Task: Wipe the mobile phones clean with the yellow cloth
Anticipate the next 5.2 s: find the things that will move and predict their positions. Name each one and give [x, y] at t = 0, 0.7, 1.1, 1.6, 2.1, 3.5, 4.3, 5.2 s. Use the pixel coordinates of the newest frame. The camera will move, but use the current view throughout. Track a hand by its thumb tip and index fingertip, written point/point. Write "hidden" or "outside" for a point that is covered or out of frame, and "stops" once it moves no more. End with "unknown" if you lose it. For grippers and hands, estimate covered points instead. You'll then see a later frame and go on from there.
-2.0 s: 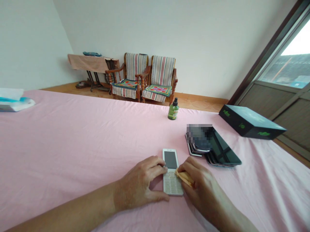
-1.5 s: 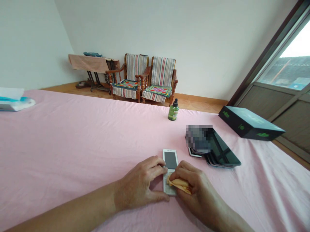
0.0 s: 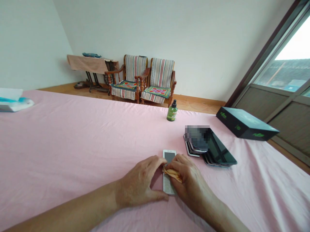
yellow cloth: [172, 174] [182, 172] [181, 170] [179, 167] [175, 155] [175, 156] [169, 157] [171, 166]
left hand: [167, 202]/[171, 167] [171, 203]/[173, 177] [170, 202]/[173, 179] [170, 200]/[170, 183] [172, 202]/[170, 183] [173, 203]/[172, 185] [174, 202]/[173, 185] [168, 198]/[167, 186]
right hand: [173, 175]/[167, 178] [185, 175]/[177, 176] [183, 172]/[176, 174] [183, 170]/[174, 170] [182, 157]/[173, 160] [179, 158]/[172, 160] [172, 158]/[166, 161] [172, 170]/[165, 171]

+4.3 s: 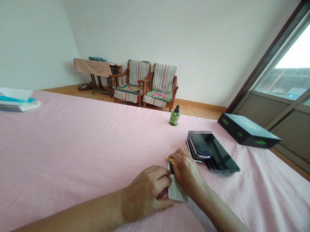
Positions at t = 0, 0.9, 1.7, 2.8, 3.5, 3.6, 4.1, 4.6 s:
yellow cloth: [172, 161] [174, 171] [169, 157] [167, 163] [167, 164] [166, 158] [168, 168] [164, 154]
white keypad phone: [176, 179] [174, 176] [170, 173] stops
left hand: [178, 207]/[176, 190] [171, 203]/[171, 190] [167, 193]/[169, 187] stops
right hand: [175, 162]/[169, 165] [175, 174]/[169, 175] [172, 156]/[167, 161] [169, 161]/[163, 164] [170, 163]/[163, 166] [170, 159]/[162, 161] [169, 170]/[163, 173] [166, 154]/[160, 158]

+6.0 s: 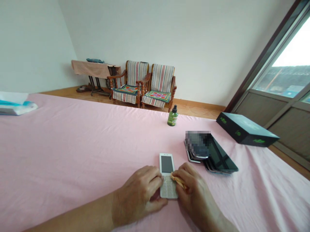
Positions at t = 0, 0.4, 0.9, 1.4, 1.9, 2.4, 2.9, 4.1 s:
yellow cloth: [178, 181] [174, 181] [178, 180] [182, 180] [177, 180] [177, 182] [177, 187] [175, 189]
left hand: [165, 199]/[167, 188] [165, 201]/[165, 190] [166, 202]/[166, 189] [164, 205]/[170, 178] [166, 205]/[171, 177] [166, 206]/[171, 177] [168, 208]/[171, 178] [170, 209]/[170, 179]
right hand: [179, 183]/[171, 186] [176, 184]/[169, 186] [177, 183]/[171, 186] [183, 183]/[175, 185] [181, 182]/[172, 187] [181, 184]/[171, 188] [181, 188]/[173, 194] [175, 189]/[169, 194]

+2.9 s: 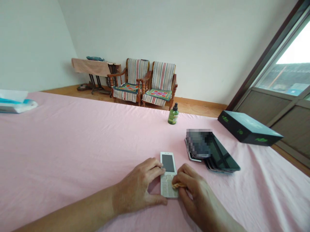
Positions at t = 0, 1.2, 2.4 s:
yellow cloth: [178, 186] [175, 188] [167, 184]
right hand: [181, 187]/[174, 192] [175, 188]/[169, 192] [168, 181]/[162, 188]

